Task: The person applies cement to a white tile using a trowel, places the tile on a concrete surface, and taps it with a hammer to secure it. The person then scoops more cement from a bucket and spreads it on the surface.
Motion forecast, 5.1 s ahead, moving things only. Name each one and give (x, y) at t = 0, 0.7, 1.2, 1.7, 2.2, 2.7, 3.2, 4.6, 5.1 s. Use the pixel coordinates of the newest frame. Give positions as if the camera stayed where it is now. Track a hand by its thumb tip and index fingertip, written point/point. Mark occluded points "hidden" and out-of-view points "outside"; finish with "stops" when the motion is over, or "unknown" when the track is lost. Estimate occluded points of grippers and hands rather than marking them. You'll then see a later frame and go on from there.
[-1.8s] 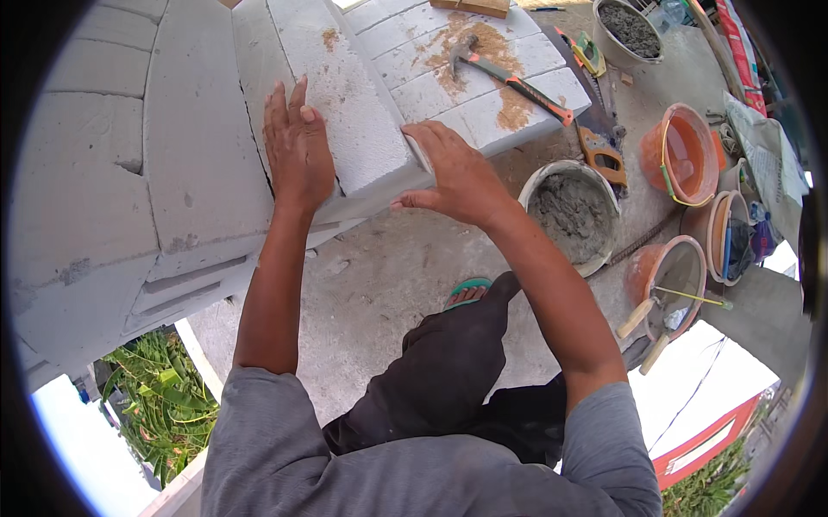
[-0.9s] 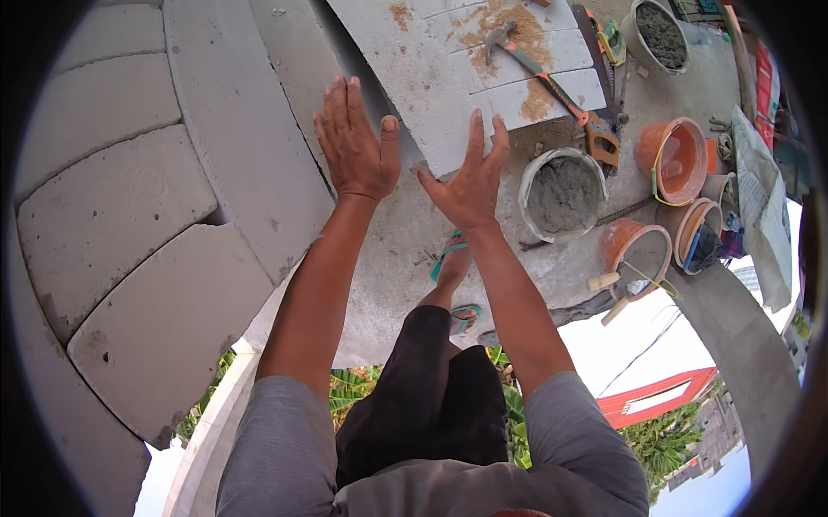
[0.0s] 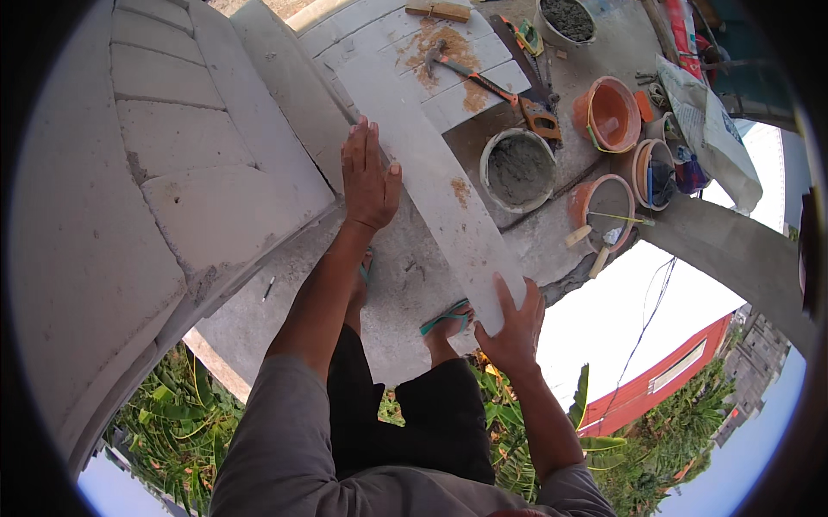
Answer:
long white concrete block: (433, 187) (448, 330) (423, 338) (431, 337) (436, 308) (403, 307) (393, 291) (427, 268) (429, 268)
left hand: (397, 164)/(373, 126) (435, 377)/(465, 369) (411, 366)/(445, 370) (414, 357)/(445, 358) (407, 331)/(428, 337) (395, 380)/(360, 312) (373, 387)/(334, 312) (394, 356)/(342, 289) (400, 349)/(347, 280)
right hand: (486, 322)/(497, 275) (450, 423)/(477, 374) (414, 377)/(453, 323) (421, 374)/(451, 339) (426, 359)/(467, 326) (390, 345)/(414, 326) (462, 238)/(466, 239) (601, 240)/(601, 247) (573, 228)/(579, 241)

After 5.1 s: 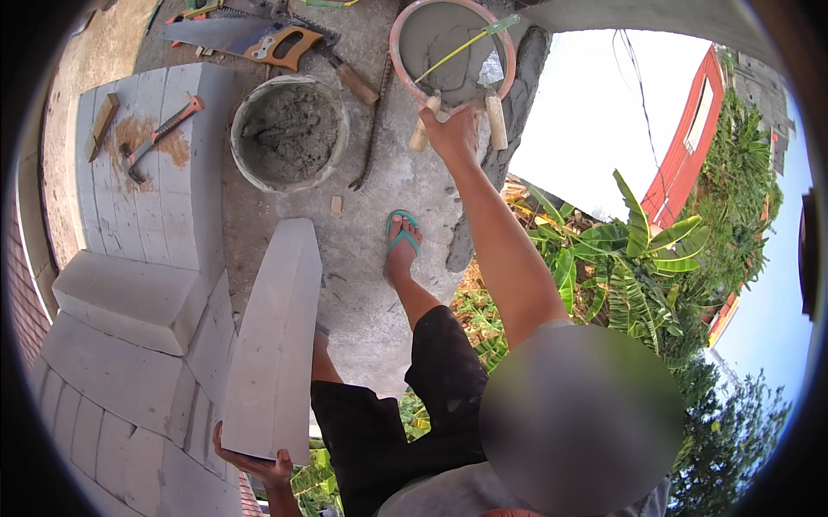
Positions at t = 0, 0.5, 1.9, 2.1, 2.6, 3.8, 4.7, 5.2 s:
long white concrete block: (276, 343) (269, 346) (278, 338) (282, 330) (282, 335) (269, 404) (262, 388) (268, 386)
wooden-handled trowel with shiny blade heel: (492, 85) (492, 85) (513, 62) (463, 72) (502, 91) (292, 342) (290, 274) (318, 285)
wooden-handled trowel with cement-coated blade: (433, 101) (490, 110) (287, 155) stops
left hand: (283, 451)/(221, 426) (291, 454)/(226, 432) (303, 445)/(230, 430) (306, 440)/(231, 426) (303, 448)/(228, 428) (295, 455)/(238, 437) (291, 462)/(238, 444) (295, 464)/(245, 447)
right hand: (427, 109)/(455, 112) (475, 157)/(487, 154) (509, 88)/(523, 84) (466, 89)/(475, 87) (494, 114)/(509, 106) (316, 345)/(315, 337) (309, 285)/(306, 276) (328, 297)/(322, 286)

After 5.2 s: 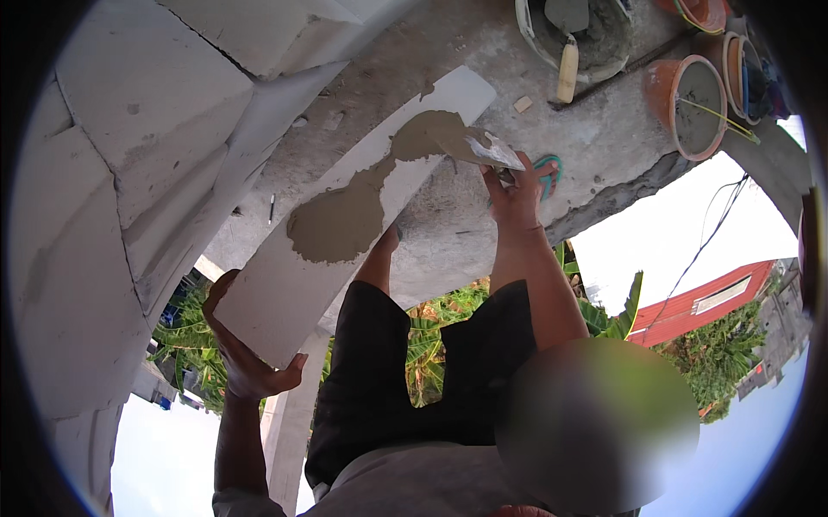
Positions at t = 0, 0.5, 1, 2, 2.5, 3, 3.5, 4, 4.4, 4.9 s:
long white concrete block: (349, 213) (353, 211) (358, 208) (356, 222) (372, 230) (371, 234) (363, 245) (350, 266) (363, 267) (401, 247)
wooden-handled trowel with shiny blade heel: (492, 153) (496, 142) (485, 158) (535, 171) (517, 106) (501, 128) (459, 198) (422, 329) (413, 406) (450, 407)
left hand: (296, 353)/(235, 284) (282, 350)/(238, 291) (307, 350)/(243, 286) (315, 354)/(256, 301) (308, 347)/(269, 306) (316, 347)/(273, 309) (327, 356)/(272, 311) (342, 357)/(275, 300) (392, 347)/(288, 284) (425, 322)/(313, 238)
right hand: (484, 173)/(492, 157) (502, 171)/(506, 154) (486, 184)/(484, 195) (536, 211)/(539, 197) (530, 111)/(543, 127) (514, 129)/(527, 150) (481, 199)/(498, 226) (445, 327)/(473, 353) (441, 420)/(473, 420) (495, 446)/(522, 429)

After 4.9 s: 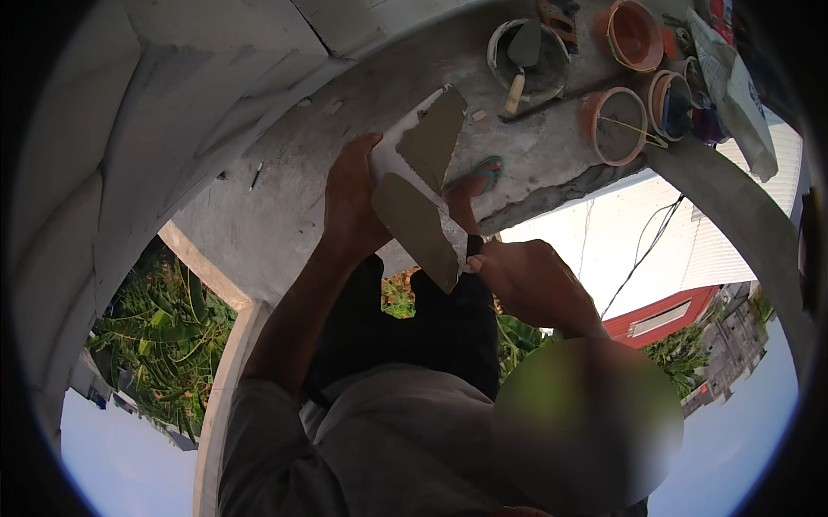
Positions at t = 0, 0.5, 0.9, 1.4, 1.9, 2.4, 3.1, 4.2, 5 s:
long white concrete block: (420, 149) (433, 135) (431, 135) (444, 136) (424, 142) (464, 155) (475, 155) (462, 152) (468, 142)
wooden-handled trowel with shiny blade heel: (442, 246) (616, 178) (628, 138) (613, 136) (624, 160) (624, 192) (536, 187) (544, 183) (499, 247)
left hand: (421, 206)/(380, 133) (393, 215)/(353, 149) (393, 220)/(339, 154) (426, 225)/(364, 169) (392, 249)/(351, 200) (442, 210)/(408, 152) (444, 204)/(410, 138) (440, 195)/(407, 126) (430, 188)/(405, 117)
right hand: (476, 265)/(489, 269) (595, 190)/(601, 196) (612, 146)/(612, 153) (602, 142)/(596, 149) (606, 165)/(599, 172) (614, 220)/(610, 227) (562, 198)/(568, 184) (536, 223)/(528, 232) (500, 281)/(504, 282)

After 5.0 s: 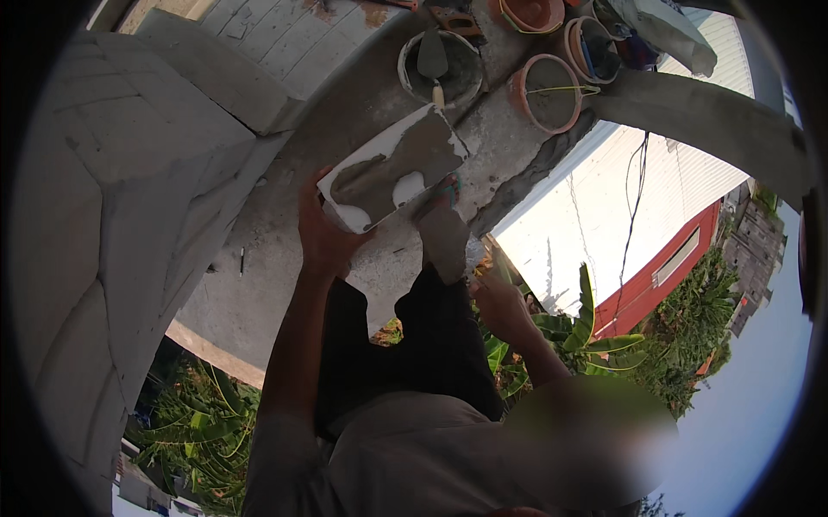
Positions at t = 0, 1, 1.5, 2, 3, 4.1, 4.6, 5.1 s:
long white concrete block: (391, 168) (368, 193) (404, 193) (443, 188) (393, 154) (363, 146) (378, 151) (510, 257)
wooden-handled trowel with shiny blade heel: (453, 252) (538, 87) stops
left hand: (374, 221)/(327, 168) (343, 273)/(298, 229) (414, 249)/(358, 197) (452, 254)/(407, 202) (422, 257)/(455, 240) (354, 178)/(391, 153) (331, 181)/(379, 137) (469, 251)/(535, 229)
right hand: (473, 283)/(480, 284) (532, 100)/(541, 99) (373, 251)/(394, 209) (349, 238)/(381, 212) (420, 204)/(446, 181) (379, 202)/(398, 148) (386, 183)/(392, 136) (492, 303)/(522, 258)

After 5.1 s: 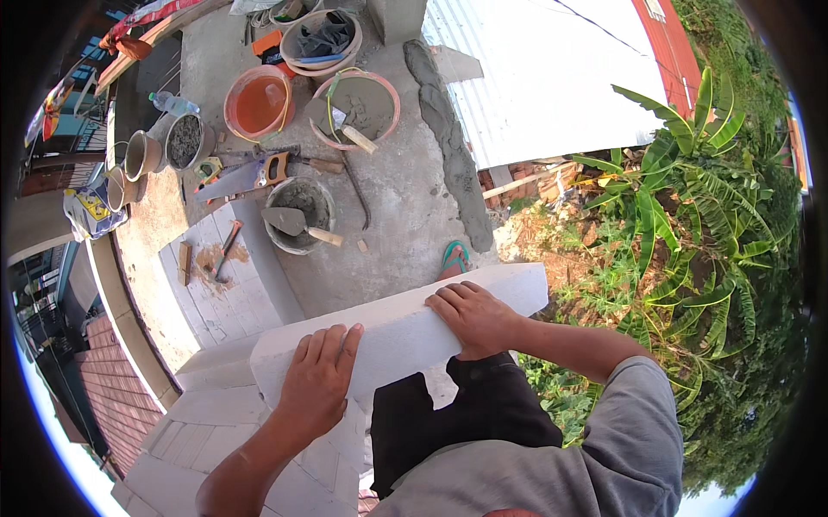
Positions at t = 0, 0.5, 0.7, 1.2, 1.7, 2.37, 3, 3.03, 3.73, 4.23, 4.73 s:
long white concrete block: (399, 332) (532, 197) (514, 160) (444, 101) (436, 82) (436, 76) (435, 78) (436, 79) (438, 93) (431, 104) (443, 121)
left hand: (341, 386)/(357, 327) (496, 181)/(543, 153) (486, 135)/(527, 121) (429, 78)/(456, 76) (419, 59)/(443, 58) (419, 52)/(444, 52) (418, 49)/(441, 52) (419, 49)/(441, 52) (407, 39)/(436, 34) (441, 89)/(412, 88) (447, 94)/(422, 93)
right hand: (460, 345)/(433, 299) (548, 274)/(577, 220) (525, 240)/(557, 194) (447, 149)/(474, 124) (431, 117)/(461, 97) (433, 108)/(459, 88) (428, 108)/(457, 88) (428, 108)/(457, 87) (476, 181)/(465, 181) (478, 176)/(468, 176) (475, 177)/(471, 186)

